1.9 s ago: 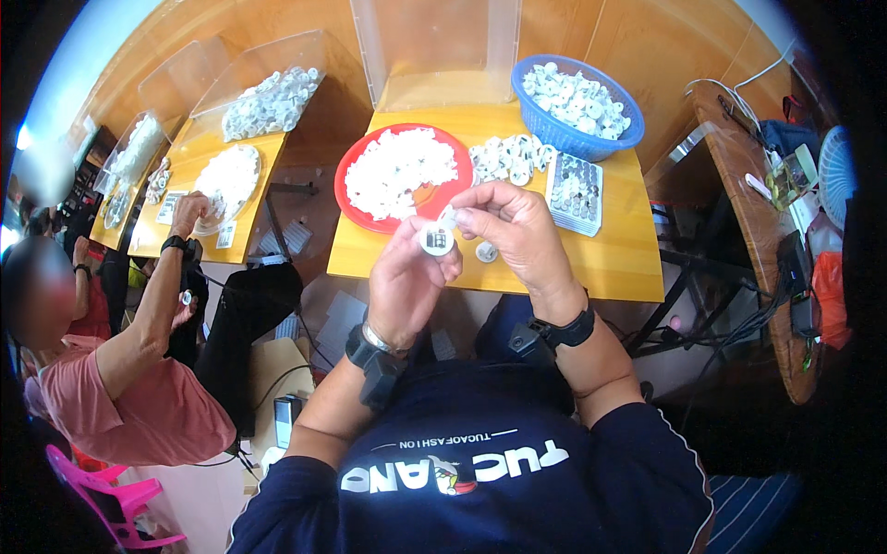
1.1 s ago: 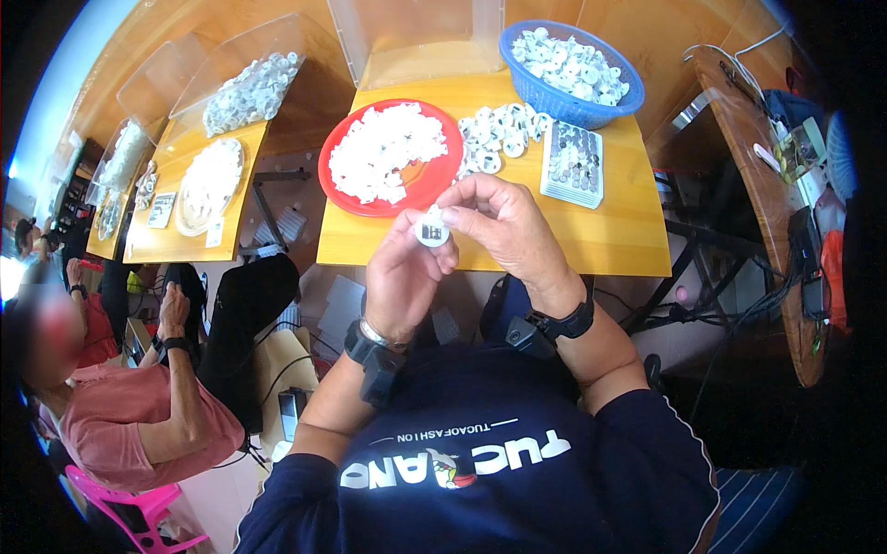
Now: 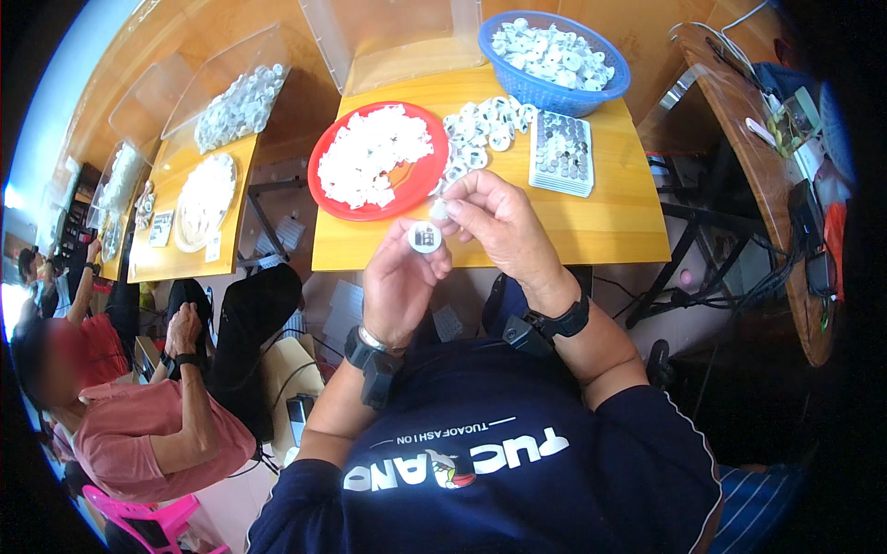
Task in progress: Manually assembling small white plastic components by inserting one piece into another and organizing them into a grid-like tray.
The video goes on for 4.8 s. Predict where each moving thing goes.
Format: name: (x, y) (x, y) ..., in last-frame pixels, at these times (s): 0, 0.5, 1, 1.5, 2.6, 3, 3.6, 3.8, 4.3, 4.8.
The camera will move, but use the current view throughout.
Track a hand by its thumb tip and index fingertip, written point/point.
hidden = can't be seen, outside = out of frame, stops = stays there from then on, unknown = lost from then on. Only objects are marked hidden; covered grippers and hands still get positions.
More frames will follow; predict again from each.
round white plastic housing: (424, 238) (431, 238) (434, 240) (441, 242) (444, 244) (450, 245) (446, 259) (454, 251) (456, 259) (446, 251)
small white plastic cover: (439, 212) (432, 233) (435, 237) (442, 240) (444, 240) (451, 243) (447, 256) (454, 250) (456, 258) hidden
left hand: (402, 233)/(424, 227) (409, 230)/(427, 229) (416, 232)/(430, 231) (426, 233)/(439, 229) (432, 244)/(438, 237) (435, 250)/(438, 237) (432, 261)/(437, 251) (438, 256)/(441, 245) (446, 265)/(446, 250) (440, 248)/(446, 251)
right hand: (450, 203)/(446, 201) (445, 225)/(442, 223) (441, 233)/(450, 228) (448, 239)/(451, 229) (450, 249)/(455, 243) (455, 253)/(464, 248) (453, 262)/(461, 259) (457, 259)/(464, 255) (461, 269)/(467, 263) (450, 263)/(457, 254)

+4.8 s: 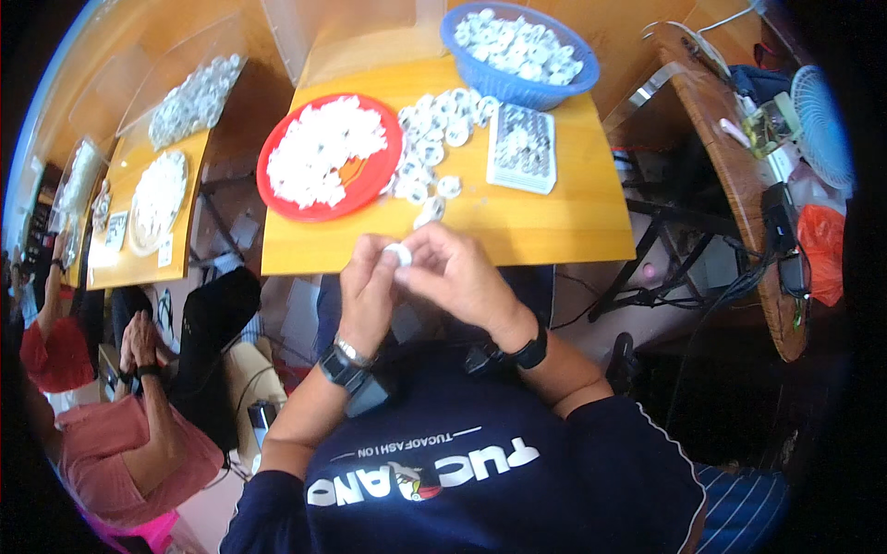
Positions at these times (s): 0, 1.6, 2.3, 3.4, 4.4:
round white plastic housing: (424, 220) (424, 220) (422, 227) (393, 202) (367, 229)
small silver button battery: hidden hidden hidden (395, 198) (366, 234)
left hand: (391, 251)/(398, 254) (382, 221)/(385, 209) (407, 229)/(412, 226) (375, 196)/(410, 181) (347, 228)/(364, 222)
right hand: (402, 267)/(410, 258) (525, 78)/(527, 70) (471, 132)/(474, 125) (406, 191)/(398, 189) (544, 150)/(545, 147)

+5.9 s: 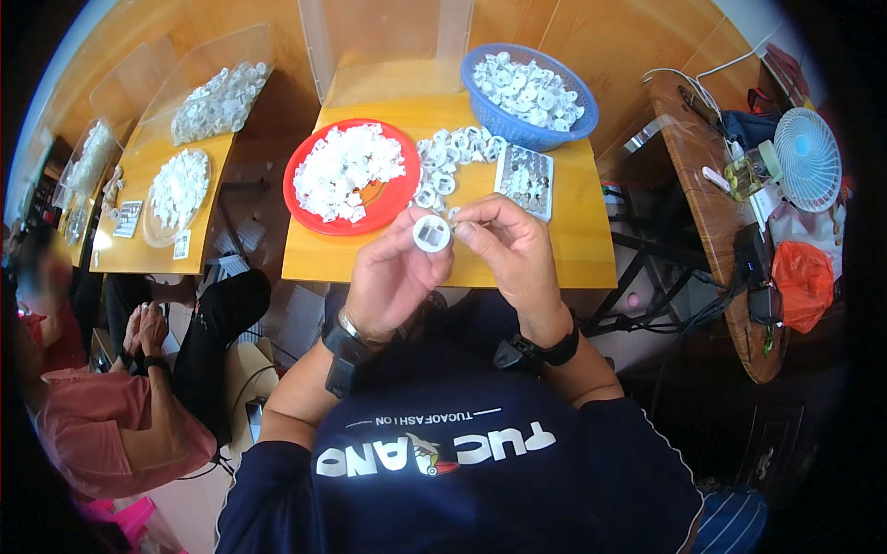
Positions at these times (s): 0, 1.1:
small silver button battery: (453, 224) (435, 243)
right hand: (461, 227)/(458, 221) (441, 243)/(449, 239)

